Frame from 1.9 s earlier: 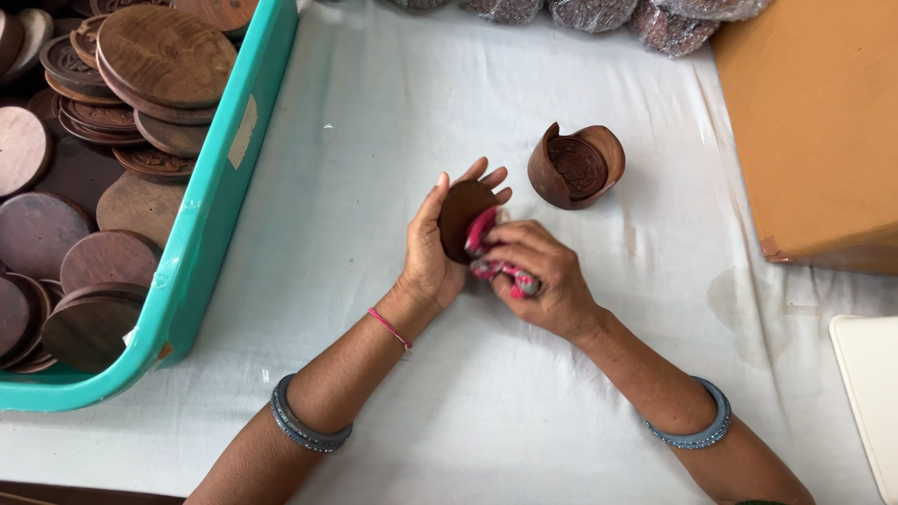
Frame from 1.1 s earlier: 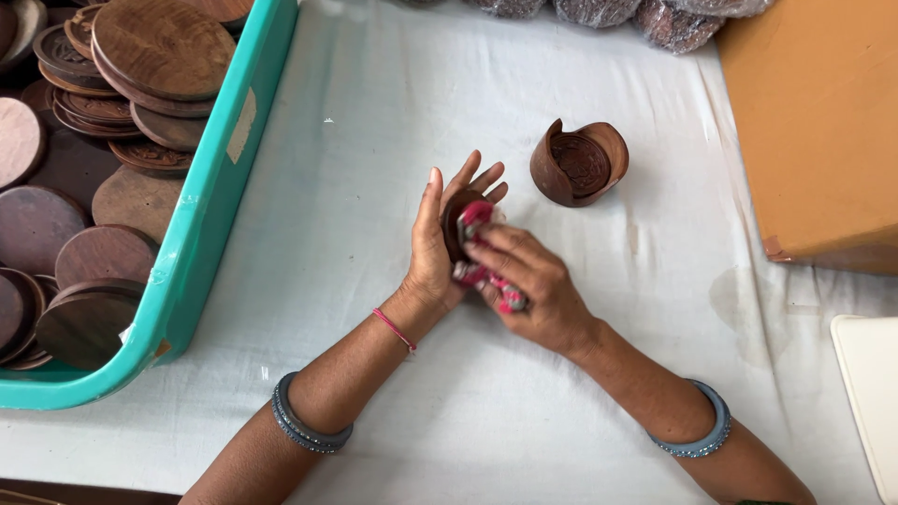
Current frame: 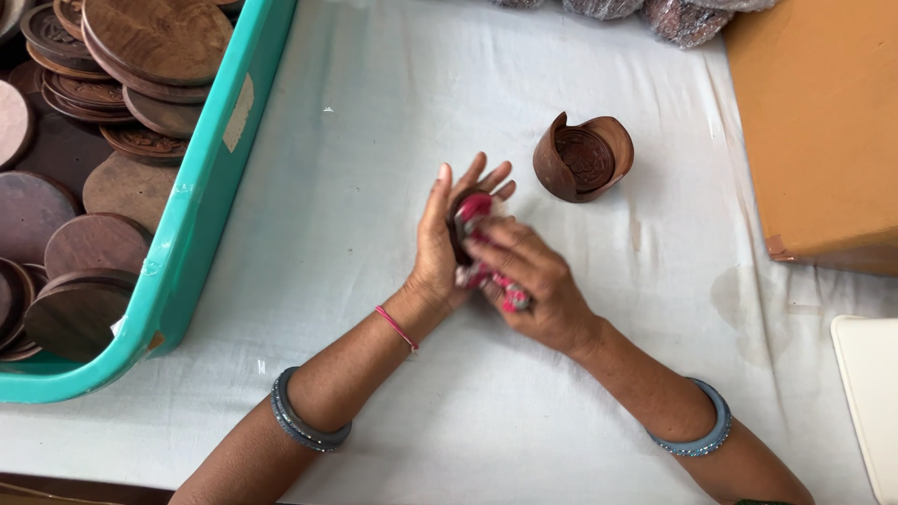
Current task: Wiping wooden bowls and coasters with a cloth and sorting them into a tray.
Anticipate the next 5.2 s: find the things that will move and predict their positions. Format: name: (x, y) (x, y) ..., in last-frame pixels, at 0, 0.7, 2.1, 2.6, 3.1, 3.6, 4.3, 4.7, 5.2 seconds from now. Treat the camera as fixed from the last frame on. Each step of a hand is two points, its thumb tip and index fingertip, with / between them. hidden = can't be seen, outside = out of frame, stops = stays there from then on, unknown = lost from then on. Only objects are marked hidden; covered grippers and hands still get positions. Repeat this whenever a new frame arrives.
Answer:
pink patterned cloth: (483, 252) (483, 249) (492, 255) (508, 238) (510, 235) (506, 233) (483, 248) (489, 245) (529, 229)
round brown wooden coaster: (470, 227) (470, 229) (477, 217) (493, 246) (510, 292) (506, 282) (455, 232) (472, 263) (485, 335)
left hand: (443, 169)/(486, 157) (446, 176)/(497, 162) (458, 174)/(490, 164) (471, 185)/(517, 179) (484, 207)/(530, 208) (475, 207)/(526, 213) (440, 175)/(479, 166) (468, 199)/(516, 205) (549, 305)/(543, 297)
right hand: (478, 279)/(464, 243) (479, 276)/(464, 242) (475, 275)/(478, 215) (507, 249)/(500, 208) (511, 243)/(506, 200) (500, 242)/(502, 203) (486, 272)/(474, 232) (489, 266)/(488, 229) (535, 243)/(533, 210)

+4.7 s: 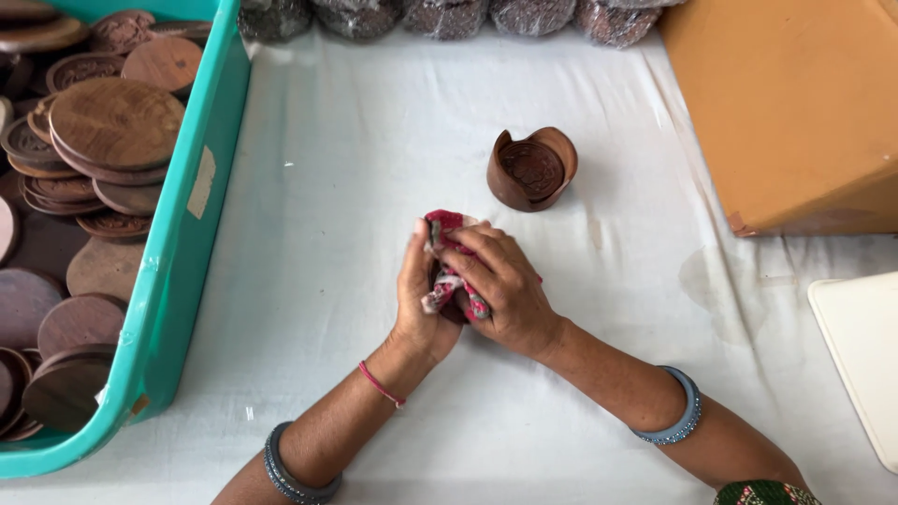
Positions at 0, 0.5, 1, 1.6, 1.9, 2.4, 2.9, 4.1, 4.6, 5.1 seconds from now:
pink patterned cloth: (446, 267) (487, 244) (478, 257) (474, 265) (477, 270) (500, 272) (450, 284) (441, 280) (443, 280) (456, 270)
round brown wooden coaster: (449, 283) (470, 352) (505, 166) (520, 175) (526, 176) (533, 171) stops
left hand: (418, 227)/(469, 225) (513, 315)/(511, 307) (524, 144)/(522, 124) (540, 157)/(530, 144) (543, 191)/(539, 153) (496, 283)/(498, 248) (118, 326)/(114, 261) outside outside outside
right hand: (451, 286)/(440, 252) (495, 257)/(487, 226) (494, 276)/(482, 244) (489, 273)/(482, 242) (489, 272)/(487, 258) (484, 274)/(475, 241) (442, 347)/(430, 263) (436, 309)/(429, 271) (438, 312)/(430, 269) (449, 304)/(443, 263)

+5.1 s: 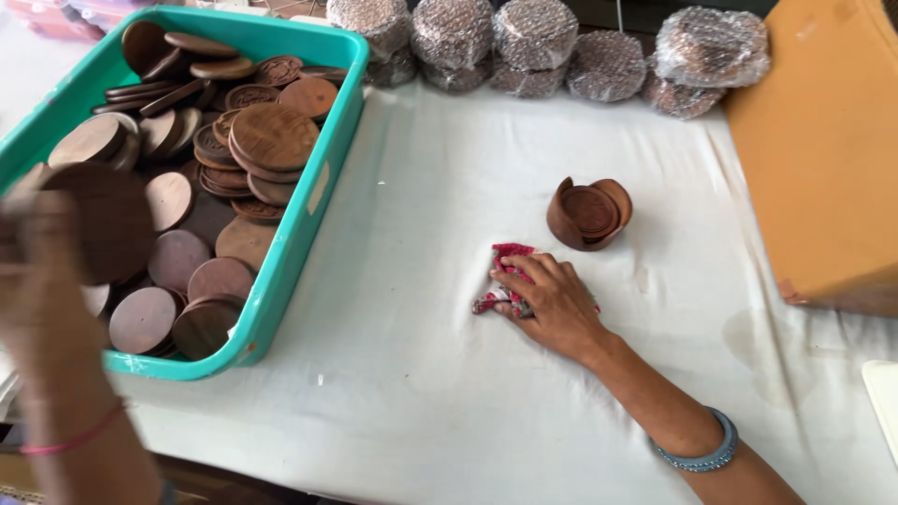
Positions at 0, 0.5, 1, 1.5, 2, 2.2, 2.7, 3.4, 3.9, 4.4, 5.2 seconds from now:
pink patterned cloth: (507, 283) (528, 255) (513, 260) (522, 264) (509, 263) (493, 293) (502, 282) (498, 303) (501, 290) (501, 302) (496, 299)
dark carved wooden coaster: (95, 223) (503, 256) (502, 263) (502, 261) (500, 266) (497, 255) (496, 264) (500, 253) (508, 259) (501, 253) (501, 252)
left hand: (110, 200)/(68, 181) (500, 228)/(500, 240) (480, 224)/(528, 228) (483, 221)/(525, 222) (484, 225)/(526, 232) (472, 218)/(517, 218) (486, 223)/(528, 228) (477, 218)/(518, 218) (489, 225)/(529, 228) (480, 222)/(512, 218) (478, 218)/(518, 218)
right hand: (496, 312)/(496, 275) (517, 270)/(522, 239) (518, 284)/(502, 246) (521, 284)/(510, 252) (516, 285)/(501, 244) (499, 311)/(481, 281) (510, 294)/(496, 259) (508, 317)/(489, 285) (512, 303)/(493, 268) (506, 311)/(500, 279) (504, 312)/(490, 279)

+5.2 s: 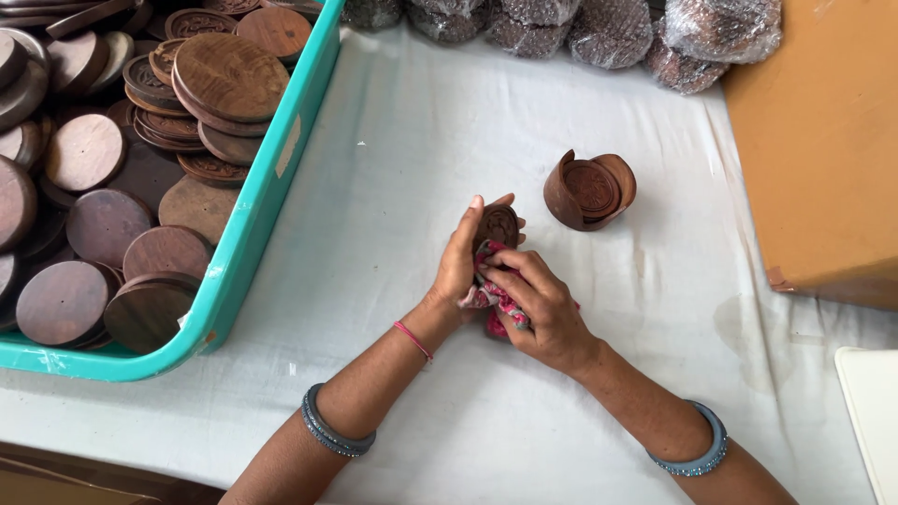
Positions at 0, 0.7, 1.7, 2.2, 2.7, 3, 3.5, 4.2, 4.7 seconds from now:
pink patterned cloth: (492, 289) (517, 268) (527, 240) (555, 252) (567, 243) (568, 248) (572, 246) (566, 247) (579, 239)
dark carved wooden coaster: (495, 236) (503, 244) (518, 240) (525, 237) (539, 246) (535, 227) (538, 231) (536, 216) (528, 227)
left hand: (476, 199)/(516, 199) (517, 221)/(518, 203) (516, 275)/(509, 269) (537, 248)/(526, 248) (530, 239)/(519, 238) (517, 232)/(515, 237) (524, 233)/(518, 230) (515, 217)/(513, 223) (505, 216)/(501, 227)
right hand: (500, 302)/(486, 268) (517, 279)/(518, 234) (513, 266)/(513, 236) (556, 229)/(547, 202) (559, 225)/(561, 208) (562, 228)/(558, 227) (561, 228)/(560, 219) (552, 231)/(553, 232) (566, 224)/(572, 212)

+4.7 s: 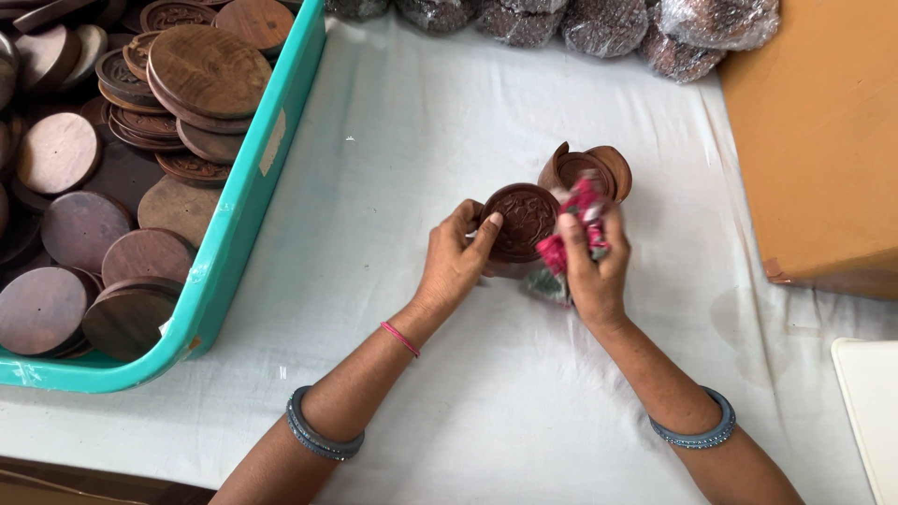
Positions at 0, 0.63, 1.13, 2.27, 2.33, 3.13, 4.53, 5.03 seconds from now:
pink patterned cloth: (572, 236) (501, 261) (501, 261) (506, 257) (505, 257) (485, 287) (503, 266) (477, 276)
dark carved wooden coaster: (521, 223) (501, 236) (486, 246) (481, 246) (482, 247) (478, 237) (480, 259) (476, 236)
left hand: (498, 213)/(493, 224) (451, 202)/(488, 203) (459, 201)/(497, 192) (474, 194)/(508, 195) (479, 195)/(514, 200) (469, 191)/(497, 188) (495, 208)/(525, 212) (456, 193)/(494, 186)
right hand: (560, 220)/(565, 207) (480, 294)/(470, 248) (501, 278)/(489, 237) (517, 274)/(498, 240) (515, 276)/(495, 241) (495, 302)/(470, 281) (509, 281)/(491, 256) (468, 314)/(468, 269)

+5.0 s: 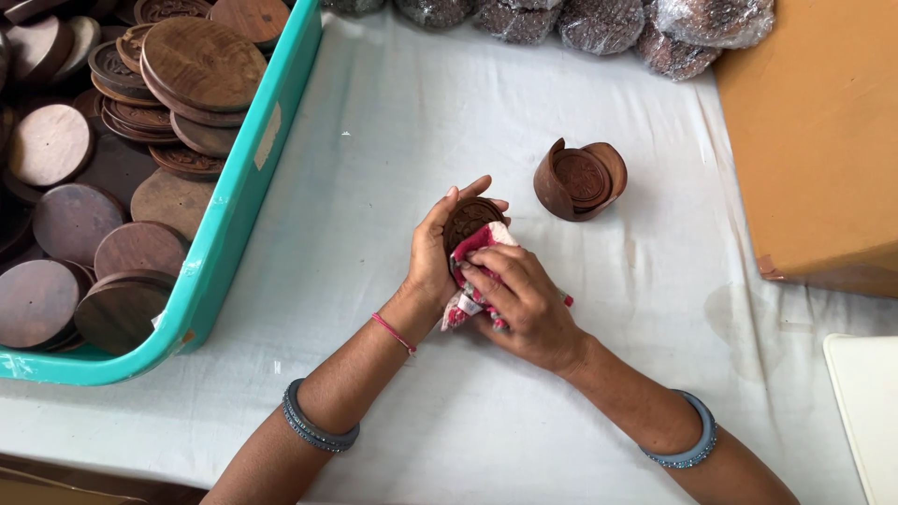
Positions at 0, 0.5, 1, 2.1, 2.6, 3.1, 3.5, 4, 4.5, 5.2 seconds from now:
pink patterned cloth: (474, 272) (561, 253) (506, 239) (536, 235) (561, 241) (564, 249) (561, 253) (567, 256) (556, 259) (553, 259)
dark carved wooden coaster: (474, 233) (515, 241) (489, 243) (524, 227) (542, 228) (536, 232) (533, 210) (546, 222) (531, 243) (524, 226)
left hand: (454, 189)/(493, 182) (504, 215)/(513, 222) (488, 221)/(501, 209) (532, 237)/(524, 211) (534, 256)/(537, 212) (524, 232)/(523, 228) (513, 222)/(509, 216) (525, 228)/(522, 229) (518, 230)/(509, 222) (514, 221)/(506, 222)
right hand: (465, 310)/(465, 265) (539, 235)/(548, 227) (511, 255)/(501, 213) (539, 233)/(531, 187) (565, 215)/(551, 196) (552, 226)/(550, 202) (554, 230)/(550, 208) (567, 233)/(564, 208) (563, 244)/(547, 221) (551, 235)/(549, 212)

